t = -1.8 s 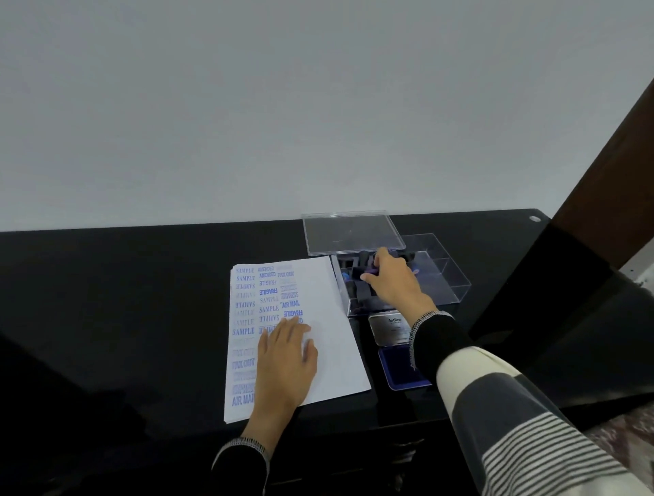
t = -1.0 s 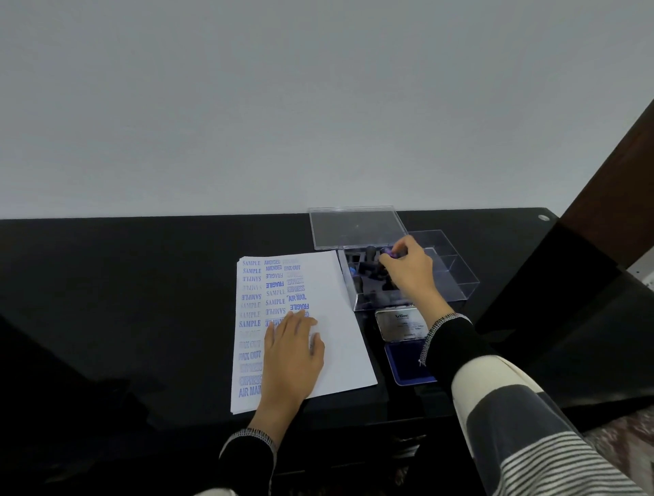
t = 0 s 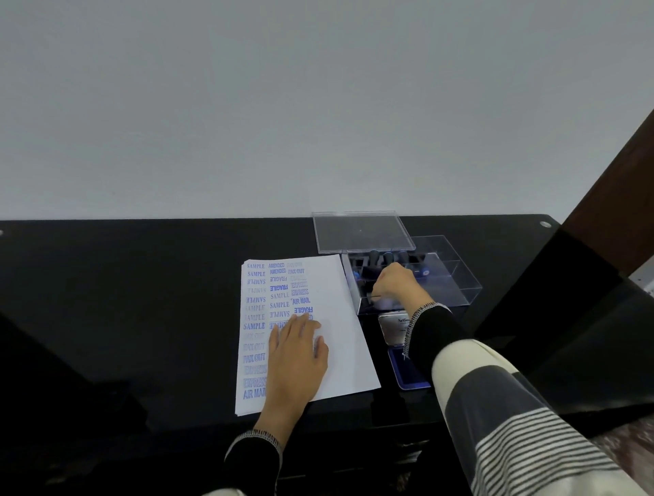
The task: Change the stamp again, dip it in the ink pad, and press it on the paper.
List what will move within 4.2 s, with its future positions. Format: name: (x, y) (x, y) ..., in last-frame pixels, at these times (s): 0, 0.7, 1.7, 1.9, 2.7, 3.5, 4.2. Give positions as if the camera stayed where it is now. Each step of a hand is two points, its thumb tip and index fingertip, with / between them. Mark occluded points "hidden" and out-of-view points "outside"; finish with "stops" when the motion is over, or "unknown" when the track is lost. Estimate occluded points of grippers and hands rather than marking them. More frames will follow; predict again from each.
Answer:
black rubber stamp with purple knob: (372, 274) (391, 264) (439, 343) (434, 346) (432, 346) (433, 345) hidden
left hand: (319, 335)/(318, 321) (321, 337)/(322, 331) (410, 392)/(394, 336) (408, 386)/(393, 337) (407, 385)/(392, 335) (409, 385)/(393, 335) (407, 385)/(387, 331)
right hand: (374, 292)/(382, 284) (387, 264)/(393, 261) (432, 351)/(435, 334) (429, 351)/(433, 336) (432, 357)/(433, 344) (429, 354)/(433, 342) (428, 354)/(423, 334)

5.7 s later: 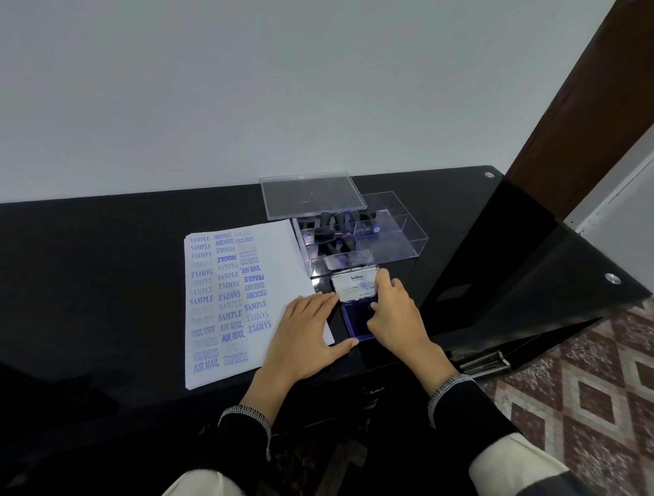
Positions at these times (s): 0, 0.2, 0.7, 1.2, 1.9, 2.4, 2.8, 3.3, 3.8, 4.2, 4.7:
black rubber stamp with purple knob: hidden hidden hidden hidden (382, 296) (380, 297) (378, 292) (285, 306) (260, 323) (260, 326) (257, 329)
left hand: (356, 335)/(338, 287) (357, 335)/(338, 288) (356, 335)/(338, 288) (356, 335)/(338, 288) (230, 301)/(241, 290) (226, 319)/(213, 291) (226, 319)/(213, 292) (229, 332)/(230, 301) (235, 332)/(230, 302) stops
right hand: (379, 309)/(376, 290) (376, 312)/(370, 282) (378, 311)/(375, 289) (379, 310)/(379, 294) (380, 308)/(382, 299) (381, 307)/(383, 297) (378, 304)/(378, 288) (280, 302)/(286, 291) (248, 327)/(257, 313) stops

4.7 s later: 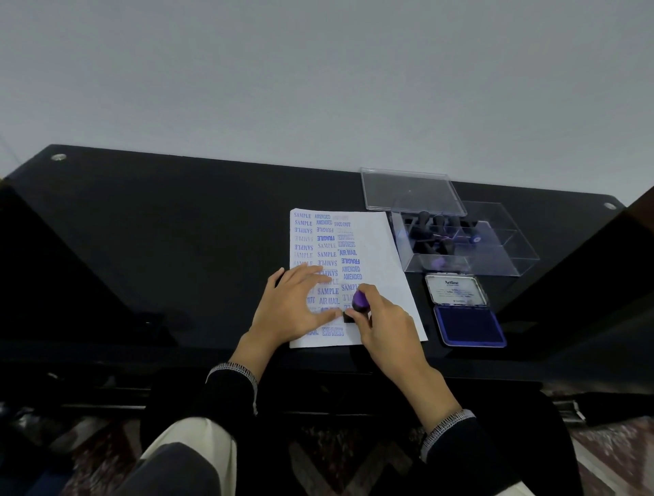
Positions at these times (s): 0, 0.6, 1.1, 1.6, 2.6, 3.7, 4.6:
black rubber stamp with purple knob: (358, 308) (357, 304) (357, 304) (362, 301) (406, 292) (491, 318) (494, 325)
left hand: (340, 309)/(330, 277) (322, 291)/(315, 270) (323, 291)/(315, 269) (323, 291)/(316, 269) (316, 287)/(319, 276) (419, 316)/(413, 293) (419, 316)/(413, 294)
right hand: (347, 305)/(357, 293) (348, 303)/(354, 293) (347, 304)/(353, 291) (351, 296)/(359, 288) (402, 285)/(412, 274) (483, 313)/(486, 301) (487, 317)/(489, 310)

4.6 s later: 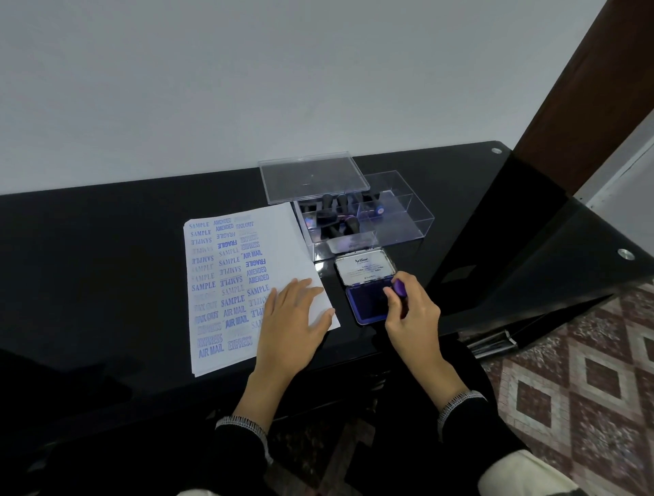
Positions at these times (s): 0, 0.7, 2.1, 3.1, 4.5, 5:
black rubber stamp with purple knob: (398, 295) (396, 295) (396, 291) (396, 290) (388, 283) (386, 282)
right hand: (390, 289)/(392, 281) (389, 288)/(390, 280) (386, 287)/(388, 280) (386, 286)/(388, 279) (381, 282)/(382, 276) (379, 280)/(379, 275)

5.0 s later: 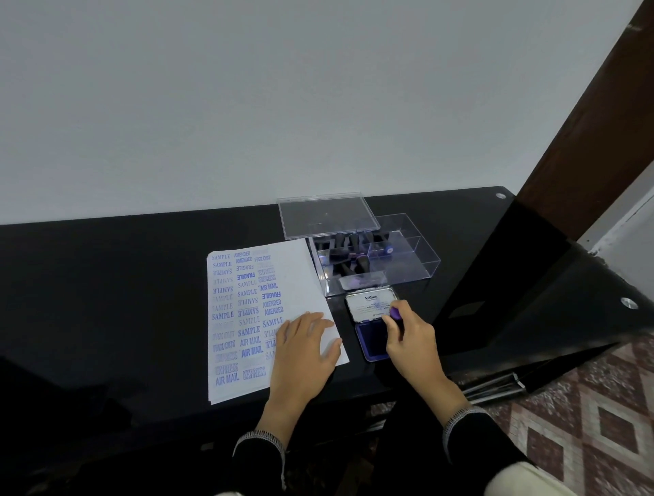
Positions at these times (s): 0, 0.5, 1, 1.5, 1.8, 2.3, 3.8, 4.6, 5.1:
black rubber stamp with purple knob: (394, 320) (400, 326) (395, 321) (402, 328) (403, 329) (404, 330) (278, 352) stops
left hand: (337, 335)/(333, 319) (371, 365)/(354, 315) (373, 359)/(352, 308) (236, 333)/(230, 314) (235, 338)/(224, 312) (239, 348)/(229, 317) (258, 360)/(245, 324) (240, 340)/(236, 320) (232, 335)/(213, 313)
right hand: (388, 318)/(388, 313) (392, 324)/(392, 317) (389, 320)/(389, 314) (393, 326)/(394, 315) (394, 326)/(394, 316) (393, 323)/(393, 318) (270, 353)/(275, 337) stops

